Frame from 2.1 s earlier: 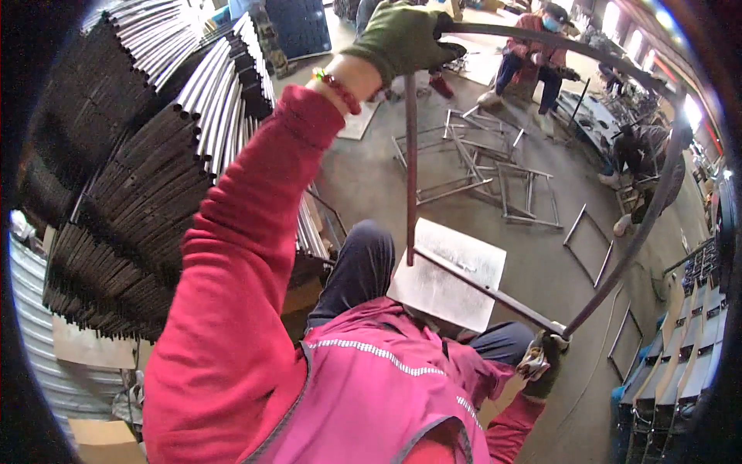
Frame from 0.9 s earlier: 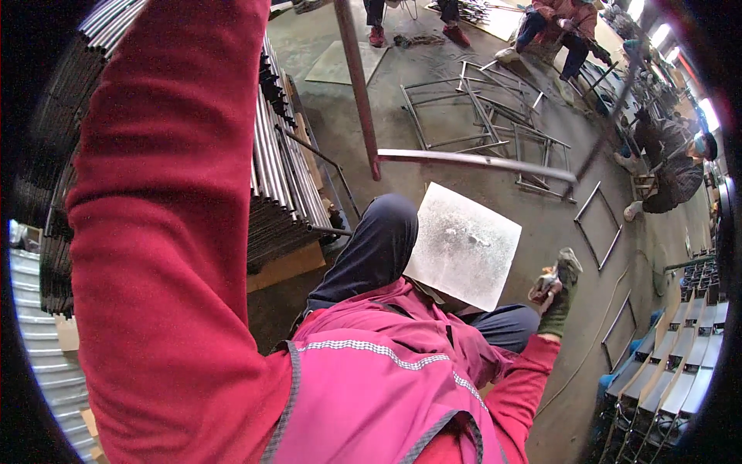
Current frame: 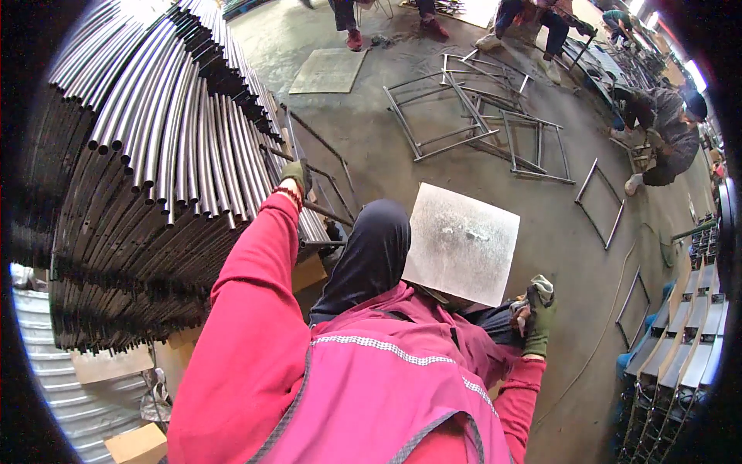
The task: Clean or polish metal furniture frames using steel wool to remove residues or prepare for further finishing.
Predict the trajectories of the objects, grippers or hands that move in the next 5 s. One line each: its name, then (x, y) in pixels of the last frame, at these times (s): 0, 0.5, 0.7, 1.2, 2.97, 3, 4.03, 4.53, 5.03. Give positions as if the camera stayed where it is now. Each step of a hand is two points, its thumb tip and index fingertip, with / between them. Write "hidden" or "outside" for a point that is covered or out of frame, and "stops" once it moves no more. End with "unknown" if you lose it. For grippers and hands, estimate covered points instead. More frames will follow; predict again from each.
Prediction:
dark metal tube frame: (315, 168) (298, 187) (299, 195) (290, 193) (302, 188) stops
crumpled patterned rag: (525, 304) (520, 301) (521, 304) (547, 334) hidden hidden hidden hidden (567, 347)
left hand: (305, 162)/(303, 170) (285, 197)/(282, 202) (295, 174)/(289, 185) (295, 170)/(290, 160) (380, 205)/(384, 195) (381, 206)/(382, 196) (418, 186)/(413, 181) (413, 190)/(411, 188) (424, 184)/(420, 181)
right hand: (533, 288)/(536, 283) (524, 285)/(530, 277) (525, 287)/(533, 278) (566, 336)/(549, 324) (446, 350)/(441, 346) (441, 355)/(436, 351) (488, 368)/(481, 367) (511, 362)/(506, 358) (580, 338)/(574, 337)

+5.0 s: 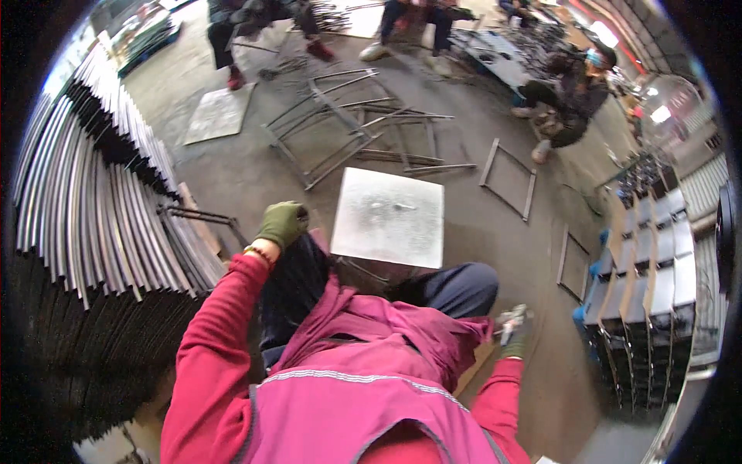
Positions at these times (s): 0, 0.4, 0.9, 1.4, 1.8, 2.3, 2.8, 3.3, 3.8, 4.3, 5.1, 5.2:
dark metal tube frame: (321, 137) (321, 137) (317, 139) (319, 146) (310, 148) (243, 120) (246, 33) (433, 146) (436, 160) (411, 169) (392, 170) (394, 170)
dark metal tube frame: (310, 129) (310, 129) (310, 129) (310, 129) (300, 137) (303, 182) stops
crumpled patterned rag: (508, 325) (483, 272) (466, 267) (464, 267) (455, 264) (451, 266) (454, 263) (486, 232) (466, 234) (447, 230) (438, 234) (441, 235)
left hand: (305, 218)/(301, 215) (300, 204)/(296, 205) (318, 197)/(310, 190) (319, 202)/(312, 198) (297, 179)/(289, 179) (223, 139)/(220, 150) (184, 110)/(190, 107) (314, 167)/(319, 167) (328, 176)/(330, 166) (318, 183)/(316, 170) (305, 184)/(308, 174) (305, 184)/(307, 175)
right hand: (517, 313)/(511, 313) (496, 251)/(490, 247) (467, 259)/(475, 255) (464, 272)/(468, 265) (456, 253)/(461, 246) (454, 248)/(458, 242) (453, 242)/(461, 237) (501, 207)/(500, 200) (485, 213)/(483, 213) (459, 207)/(461, 206) (448, 208)/(449, 207) (451, 208)/(451, 208)

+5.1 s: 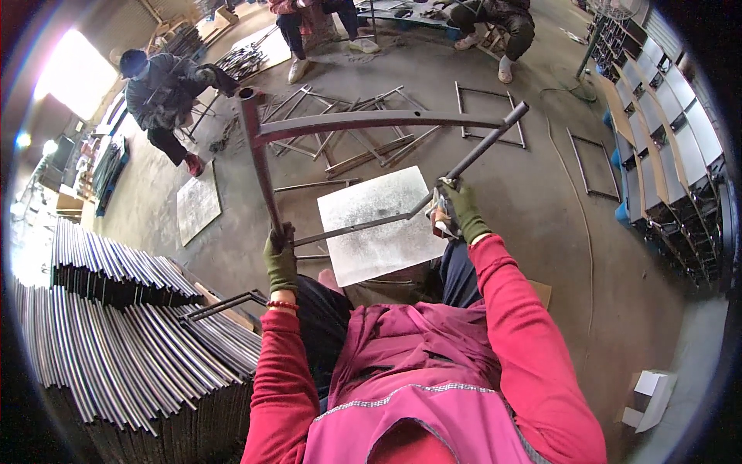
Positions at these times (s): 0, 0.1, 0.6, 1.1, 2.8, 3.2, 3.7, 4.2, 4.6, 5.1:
dark metal tube frame: (365, 174) (366, 173) (371, 179) (373, 167) (380, 182) (377, 180) (365, 170) (369, 164) (375, 163) (376, 166)
crumpled patterned rag: (442, 213) (444, 214) (446, 216) (482, 196) (483, 199) (479, 196) (472, 198) (454, 215) stops
left hand: (289, 233)/(286, 223) (289, 233)/(287, 224) (294, 231)/(291, 224) (301, 210)/(292, 196) (325, 224)/(323, 218) (322, 224)/(325, 219) (293, 217)/(293, 209) (288, 208)/(282, 196) (295, 210)/(291, 198) (296, 213)/(291, 197)
right hand: (438, 183)/(441, 180) (441, 183)/(443, 180) (443, 183)/(445, 182) (478, 164)/(479, 162) (473, 160)/(477, 155) (471, 155)/(472, 148) (468, 160)/(467, 157) (456, 180)/(454, 182) stops

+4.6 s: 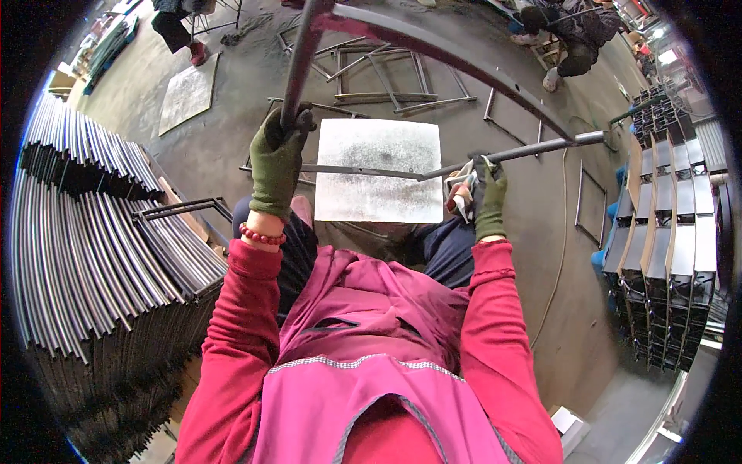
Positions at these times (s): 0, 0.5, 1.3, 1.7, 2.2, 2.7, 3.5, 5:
dark metal tube frame: (408, 107) (409, 110) (405, 118) (403, 123) (398, 126) (399, 118) (382, 120) (402, 114)
crumpled patterned rag: (461, 193) (464, 193) (460, 194) (508, 199) (507, 194) (501, 186) (456, 186) (506, 188)
left hand: (308, 122)/(307, 107) (306, 126)/(306, 107) (310, 131)/(309, 114) (299, 119)/(298, 99) (304, 134)/(306, 126) (297, 131)/(300, 121) (280, 108)/(282, 93) (295, 128)/(301, 122)
right hand: (476, 162)/(475, 160) (480, 160)/(477, 162) (473, 164)/(472, 162) (521, 157)/(520, 154) (515, 144)/(521, 140) (511, 142)/(516, 139) (469, 153)/(468, 152) (518, 136)/(524, 134)

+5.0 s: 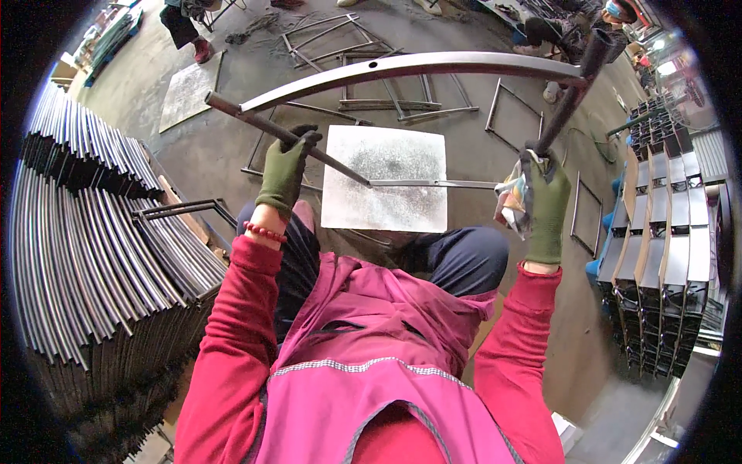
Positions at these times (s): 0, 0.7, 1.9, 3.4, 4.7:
dark metal tube frame: (417, 125) (399, 123) (417, 119) (251, 78) (358, 82)
crumpled patterned rag: (514, 201) (476, 194) (542, 284) (466, 222) (453, 237)
left hand: (307, 134)/(313, 127) (248, 85)/(270, 68) outside unknown
right hand: (527, 152)/(532, 150) (495, 159)/(491, 159) (563, 271)/(549, 265) (466, 203)/(454, 200) (469, 209)/(467, 205)

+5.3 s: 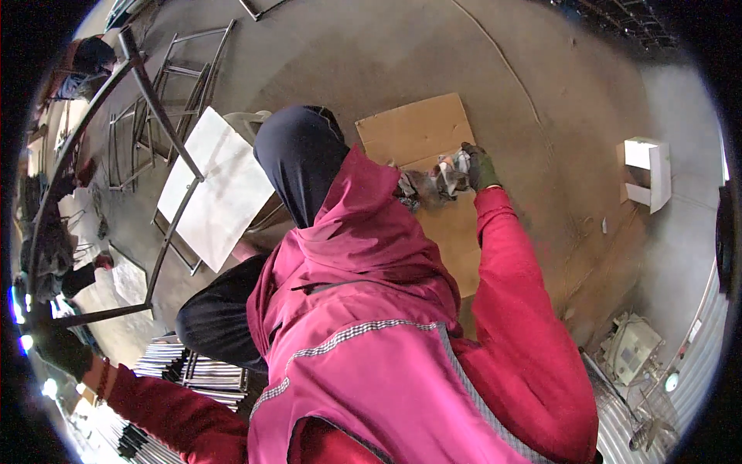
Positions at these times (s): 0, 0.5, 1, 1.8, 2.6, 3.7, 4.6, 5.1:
dark metal tube frame: (110, 203) (110, 190) (103, 222) (109, 197) (88, 309) (93, 327) (97, 333) (101, 306)
crumpled patterned rag: (453, 171) (427, 154) (427, 154) (427, 154) hidden hidden hidden hidden
steel wool ball: hidden (444, 190) (426, 219) (430, 185) (89, 142) (94, 229) (80, 271) (72, 246)
right hand: (463, 146)/(461, 144) (441, 176)/(441, 176) (411, 217)/(416, 216) (425, 192)/(428, 192) (101, 103)/(92, 97) (95, 219)/(105, 216) (114, 267)/(52, 264) (80, 266)/(64, 242)

